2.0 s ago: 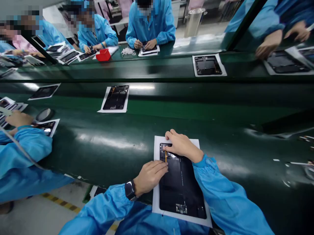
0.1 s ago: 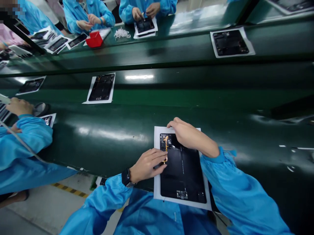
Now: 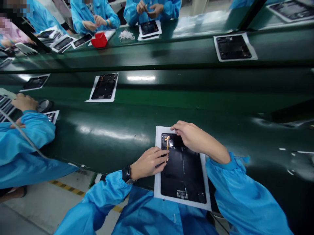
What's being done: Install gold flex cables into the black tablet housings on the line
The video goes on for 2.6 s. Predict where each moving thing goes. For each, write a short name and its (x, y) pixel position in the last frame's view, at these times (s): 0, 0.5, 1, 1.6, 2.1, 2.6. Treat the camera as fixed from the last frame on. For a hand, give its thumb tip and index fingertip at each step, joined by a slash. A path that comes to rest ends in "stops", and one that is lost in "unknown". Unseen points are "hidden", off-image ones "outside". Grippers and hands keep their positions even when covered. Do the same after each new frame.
gold flex cable: (168, 149) (167, 150) (164, 150) (164, 151) (164, 151) (116, 77)
left hand: (166, 163)/(170, 159) (160, 161)/(169, 160) (161, 167)/(167, 140) (161, 166)/(167, 140) (162, 167)/(167, 140) (169, 132)/(169, 130)
right hand: (179, 131)/(171, 131) (178, 159)/(173, 158) (166, 163)/(163, 164) (165, 164)/(161, 166) (164, 164)/(162, 168) (230, 151)/(225, 155)

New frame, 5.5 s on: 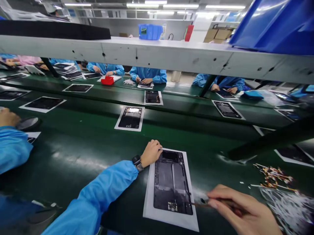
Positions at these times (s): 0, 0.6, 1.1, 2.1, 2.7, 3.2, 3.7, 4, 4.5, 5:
gold flex cable: hidden (168, 165) (161, 162) stops
left hand: (161, 151)/(162, 150) (172, 176)/(174, 164) (157, 171)/(160, 167) (161, 173)/(165, 170) (160, 174)/(164, 173) (160, 175)/(164, 173) (161, 178)/(164, 174) (162, 175)/(165, 169) (160, 182)/(163, 175) (161, 184)/(163, 173)

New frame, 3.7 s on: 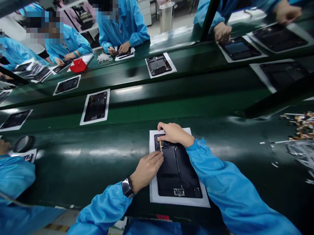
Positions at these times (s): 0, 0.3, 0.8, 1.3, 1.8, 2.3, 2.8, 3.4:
gold flex cable: (161, 147) (162, 150) (165, 148) stops
left hand: (162, 164)/(164, 159) (161, 162)/(163, 154) (160, 169)/(164, 160) (162, 170)/(163, 158) (163, 164)/(162, 154) (155, 168)/(157, 155) (157, 172)/(156, 155) (157, 172)/(156, 155)
right hand: (159, 139)/(159, 131) (159, 138)/(160, 131) (159, 138)/(160, 131) (171, 146)/(175, 149) (174, 162)/(174, 162) (163, 163)/(163, 165) (162, 165)/(160, 162) (159, 165)/(156, 167)

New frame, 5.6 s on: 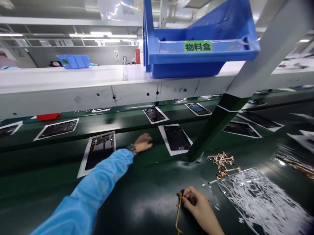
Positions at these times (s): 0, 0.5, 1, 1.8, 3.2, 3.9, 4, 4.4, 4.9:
black tablet housing on white sheet: (177, 138) (173, 141) (137, 221) (133, 230) stops
gold flex cable: (178, 213) (170, 207) outside (122, 200) (124, 197) stops
left hand: (159, 148)/(157, 144) (169, 155)/(169, 153) outside (114, 221)/(119, 211) (118, 217)/(123, 212) (119, 218)/(124, 213) (119, 218)/(123, 212) (119, 218)/(123, 213) (122, 222)/(124, 212)
right hand: (182, 196)/(184, 198) (181, 198)/(182, 199) outside (125, 188)/(124, 190) (128, 186)/(128, 177) stops

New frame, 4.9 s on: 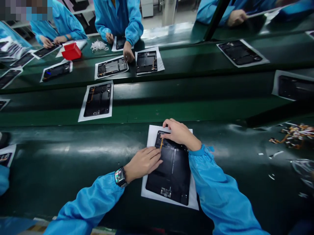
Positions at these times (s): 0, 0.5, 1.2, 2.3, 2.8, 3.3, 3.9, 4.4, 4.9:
left hand: (162, 162)/(162, 155) (157, 165)/(161, 154) (155, 167)/(161, 157) (151, 180)/(151, 159) unknown
right hand: (163, 136)/(164, 129) (171, 133)/(169, 136) (165, 160)/(163, 160) (156, 160)/(154, 159) (153, 159)/(153, 160) (155, 159)/(156, 161) (179, 151)/(180, 146) (189, 152)/(188, 148) (197, 148)/(191, 142)

